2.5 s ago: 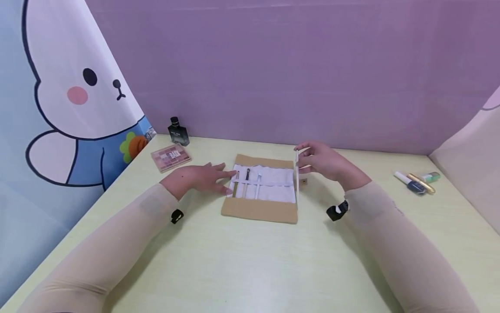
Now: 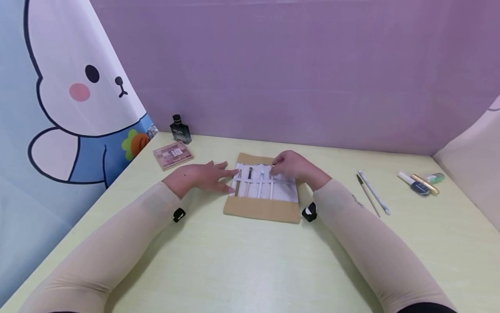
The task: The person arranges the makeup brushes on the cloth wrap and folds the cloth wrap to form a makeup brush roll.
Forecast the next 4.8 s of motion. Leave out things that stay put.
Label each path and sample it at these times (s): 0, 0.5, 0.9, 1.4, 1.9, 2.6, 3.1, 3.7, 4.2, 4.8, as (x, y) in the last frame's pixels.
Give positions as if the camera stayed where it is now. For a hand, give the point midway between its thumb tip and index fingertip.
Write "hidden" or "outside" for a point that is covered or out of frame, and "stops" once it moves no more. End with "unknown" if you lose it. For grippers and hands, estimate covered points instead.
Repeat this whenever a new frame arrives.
cream makeup brush with dark tip: (368, 195) (368, 195) (368, 195) (368, 195) (368, 195) (368, 195) (367, 195) (365, 195) (358, 193) (333, 165)
right hand: (270, 170) (271, 170) (279, 158) (305, 147) (339, 148) (361, 170) (359, 181) (356, 182) (348, 178) (330, 153)

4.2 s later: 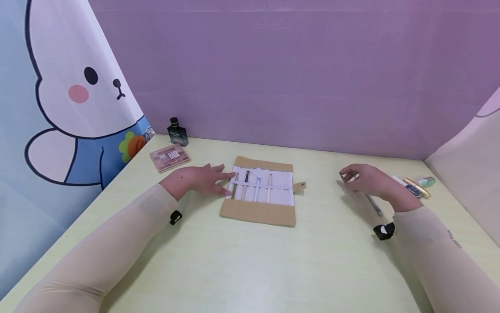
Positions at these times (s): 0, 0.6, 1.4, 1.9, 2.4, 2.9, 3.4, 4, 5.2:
cream makeup brush with dark tip: (352, 195) (327, 168) (290, 158) (285, 163) (282, 168) (279, 179) (278, 185) (278, 188) (278, 192)
right hand: (342, 180) (325, 156) (295, 143) (288, 147) (283, 154) (279, 163) (276, 170) (275, 176) (297, 162)

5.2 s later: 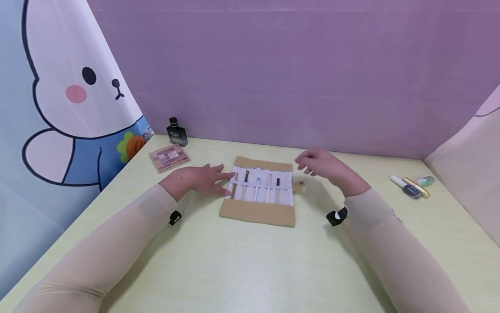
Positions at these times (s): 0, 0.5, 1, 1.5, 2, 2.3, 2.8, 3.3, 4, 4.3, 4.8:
pale blue-white makeup brush: (367, 194) (367, 194) (367, 194) (369, 195) (368, 195) (367, 195) (353, 193) (326, 182) (294, 161) stops
right hand: (296, 161) (327, 156) (350, 166) (359, 179) (357, 182) (356, 182) (342, 175) (320, 164) (297, 146) (296, 144) (295, 149)

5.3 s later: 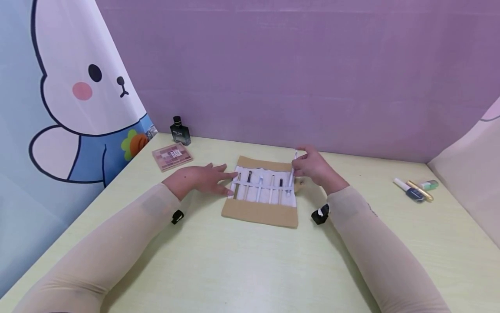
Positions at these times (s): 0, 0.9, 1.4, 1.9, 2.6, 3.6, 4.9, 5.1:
tan cloth brush wrap with white lining: (263, 191) (263, 191) (263, 191) (263, 191) (263, 191) (263, 193) (276, 186) (275, 187)
cream makeup brush with dark tip: (280, 192) (280, 192) (280, 192) (280, 192) (280, 192) (281, 192) (284, 180) (283, 180)
pale blue-white makeup brush: (292, 172) (290, 182) (289, 188) (289, 193) (289, 193) (290, 192) (290, 174) (288, 174)
right hand: (294, 156) (288, 167) (288, 172) (287, 177) (293, 173) (295, 171) (271, 226) (273, 226)

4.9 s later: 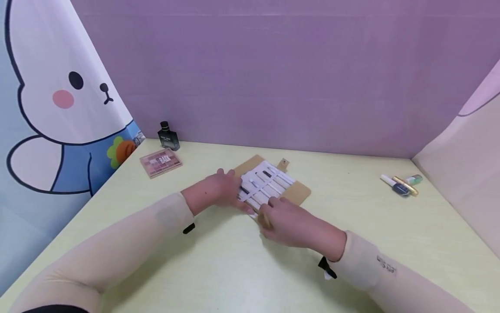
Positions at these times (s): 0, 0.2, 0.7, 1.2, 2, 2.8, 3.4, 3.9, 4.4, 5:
tan cloth brush wrap with white lining: (266, 188) (265, 189) (264, 195) (265, 200) (265, 193) (266, 192) (265, 191) (265, 192) (264, 191) (265, 198)
cream makeup brush with dark tip: (274, 182) (273, 182) (268, 182) (267, 185) (267, 184) (266, 184) (267, 185) (267, 185) (266, 184) (268, 194)
pale blue-white makeup brush: (280, 176) (278, 176) (271, 175) (267, 178) (266, 178) (266, 179) (267, 178) (267, 179) (266, 178) (268, 187)
left hand: (244, 198) (243, 201) (237, 211) (231, 225) (233, 206) (236, 186) (235, 189) (241, 196) (239, 206) (233, 207)
right hand: (262, 228) (264, 228) (279, 228) (295, 228) (295, 208) (294, 189) (291, 193) (287, 194) (286, 207) (292, 212)

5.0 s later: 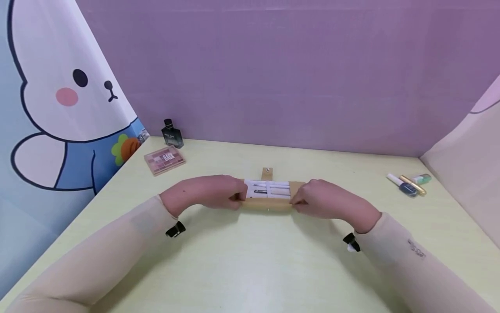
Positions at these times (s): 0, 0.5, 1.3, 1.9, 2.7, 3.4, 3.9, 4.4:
left hand: (236, 205) (239, 199) (238, 192) (250, 194) (255, 188) (256, 197) (258, 200) (259, 202)
right hand: (295, 211) (297, 204) (286, 194) (277, 186) (272, 192) (271, 201) (270, 204) (270, 205)

